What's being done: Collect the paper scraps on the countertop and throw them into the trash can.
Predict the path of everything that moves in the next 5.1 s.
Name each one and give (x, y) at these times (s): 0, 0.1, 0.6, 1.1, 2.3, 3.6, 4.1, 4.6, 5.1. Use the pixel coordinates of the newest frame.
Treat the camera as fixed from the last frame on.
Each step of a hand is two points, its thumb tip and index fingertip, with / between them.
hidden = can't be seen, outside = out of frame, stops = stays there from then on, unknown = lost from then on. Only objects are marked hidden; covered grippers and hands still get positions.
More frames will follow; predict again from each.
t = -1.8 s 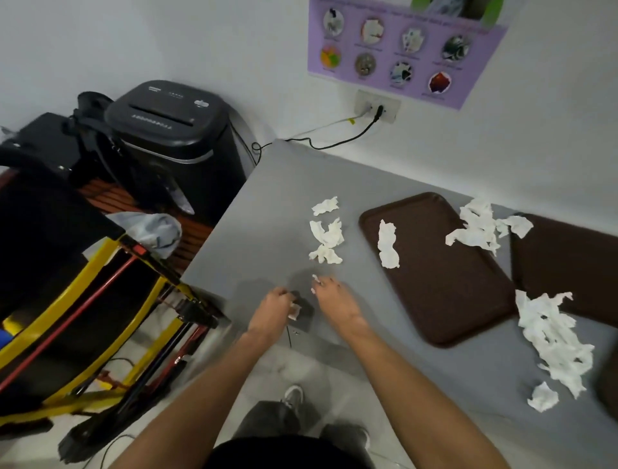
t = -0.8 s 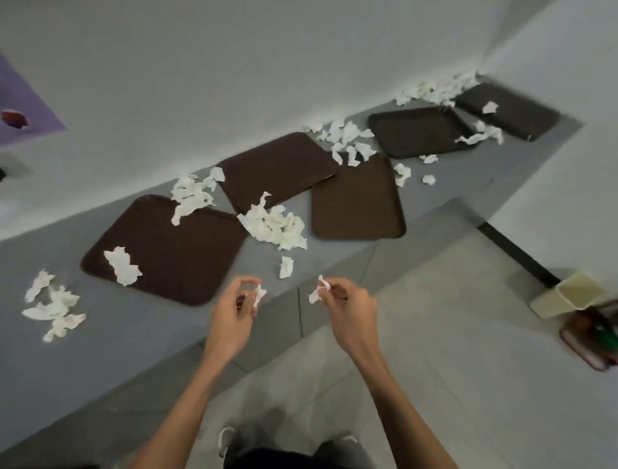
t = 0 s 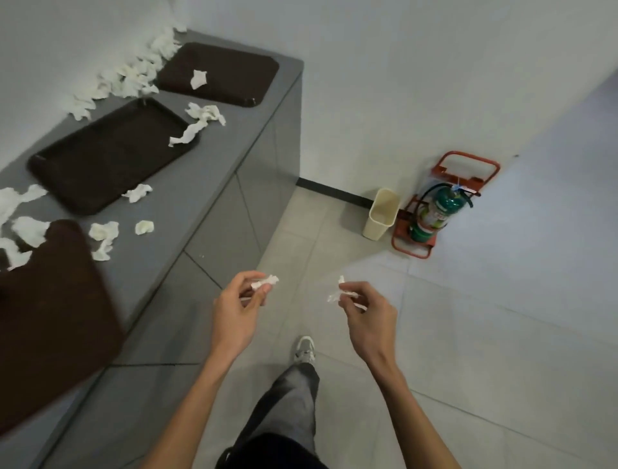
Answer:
small white paper scrap: (265, 282) (296, 244) (385, 161) (401, 181) hidden hidden hidden hidden hidden
small white paper scrap: (340, 292) (364, 254) (424, 172) hidden hidden hidden hidden hidden hidden
left hand: (268, 287)/(266, 282) (297, 249)/(294, 246) (386, 164)/(383, 161) (400, 182)/(399, 181) (389, 159)/(382, 154) outside outside outside outside
right hand: (345, 297)/(342, 289) (367, 263)/(366, 254) (427, 174)/(427, 169) (414, 184)/(410, 183) (413, 152)/(409, 146) outside outside outside outside

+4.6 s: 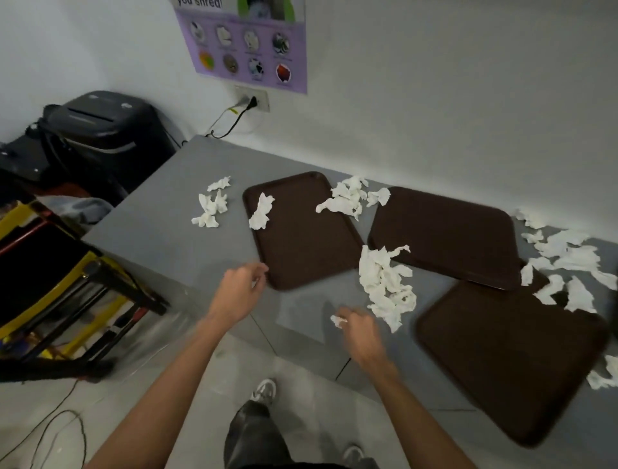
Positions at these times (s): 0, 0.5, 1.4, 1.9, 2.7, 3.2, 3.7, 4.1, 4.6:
crumpled white paper scrap: (338, 321) (310, 266) (419, 345) outside hidden outside hidden hidden hidden
long white paper scrap: (261, 211) (262, 216) (358, 286) outside outside outside hidden hidden hidden
left hand: (259, 279)/(265, 276) (259, 225)/(265, 196) (368, 277)/(349, 290) outside outside outside outside outside outside
right hand: (345, 324)/(335, 316) (312, 269)/(304, 259) (412, 339)/(415, 334) outside unknown

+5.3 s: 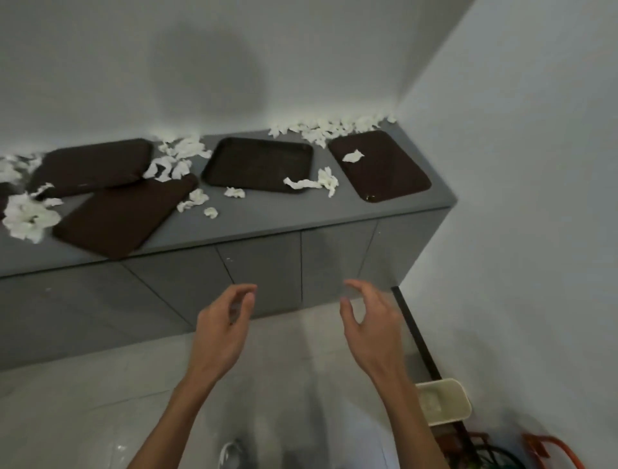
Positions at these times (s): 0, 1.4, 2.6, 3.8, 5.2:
crumpled white paper scrap: (193, 199) (196, 196) (228, 248) (428, 389) hidden
tiny white paper wad: (210, 212) hidden (265, 260) hidden hidden
left hand: (250, 296)/(258, 291) (174, 205)/(190, 185) (218, 239)/(216, 240) (437, 388)/(439, 380) (412, 332)/(417, 318)
right hand: (345, 299)/(346, 282) (208, 214)/(202, 210) (259, 257)/(257, 255) (456, 413)/(459, 413) (472, 356)/(478, 340)

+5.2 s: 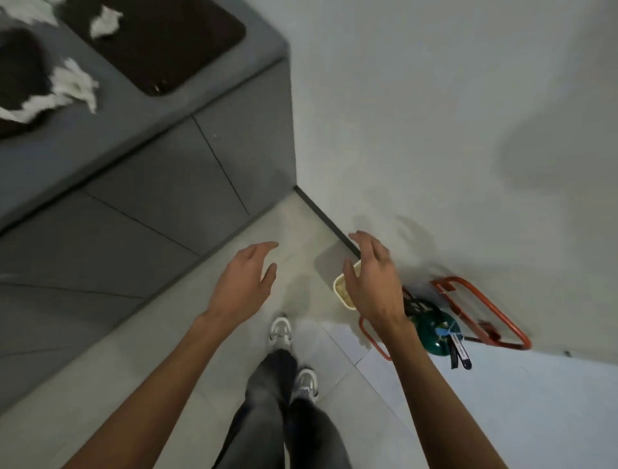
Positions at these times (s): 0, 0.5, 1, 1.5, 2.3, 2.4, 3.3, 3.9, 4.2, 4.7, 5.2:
small white paper scrap: outside outside outside outside outside outside outside (236, 255) hidden hidden hidden
thin white paper scrap: outside outside outside outside outside outside outside (169, 238) (286, 260) (345, 276) hidden
left hand: (272, 265)/(275, 244) outside outside outside outside outside outside (145, 240)/(143, 236) (280, 259)/(277, 254) (343, 275)/(346, 272) (356, 295)/(354, 290)
right hand: (348, 259)/(352, 236) (107, 290)/(102, 254) outside outside outside outside outside (228, 253)/(225, 250) (335, 278)/(332, 276) (371, 283)/(369, 282) (369, 280)/(366, 276)

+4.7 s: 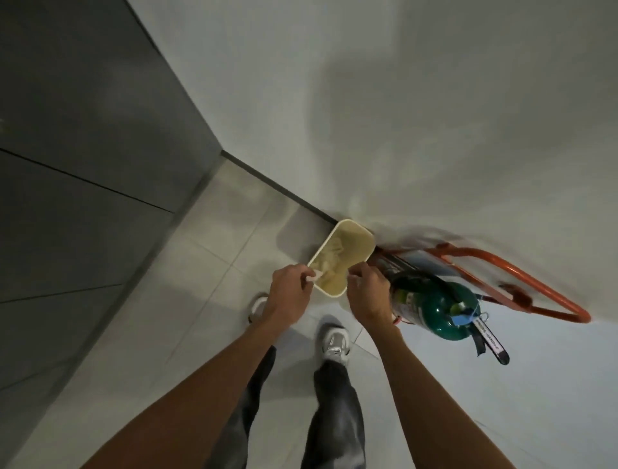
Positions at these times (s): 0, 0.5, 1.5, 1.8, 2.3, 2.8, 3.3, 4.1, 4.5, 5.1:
left hand: (311, 283)/(315, 277) (337, 277)/(332, 270) outside unknown
right hand: (353, 278)/(349, 276) (347, 252)/(343, 247) outside unknown

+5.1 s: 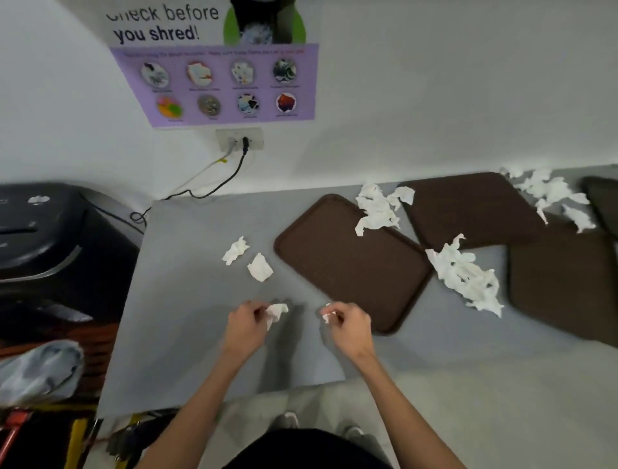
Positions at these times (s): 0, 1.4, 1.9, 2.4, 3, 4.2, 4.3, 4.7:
crumpled white paper scrap: (275, 312) outside outside outside hidden hidden hidden hidden
crumpled white paper scrap: (327, 315) outside outside outside outside hidden hidden hidden
left hand: (266, 317)/(275, 317) outside outside outside outside outside outside outside
right hand: (335, 320)/(323, 316) outside outside outside outside outside outside outside

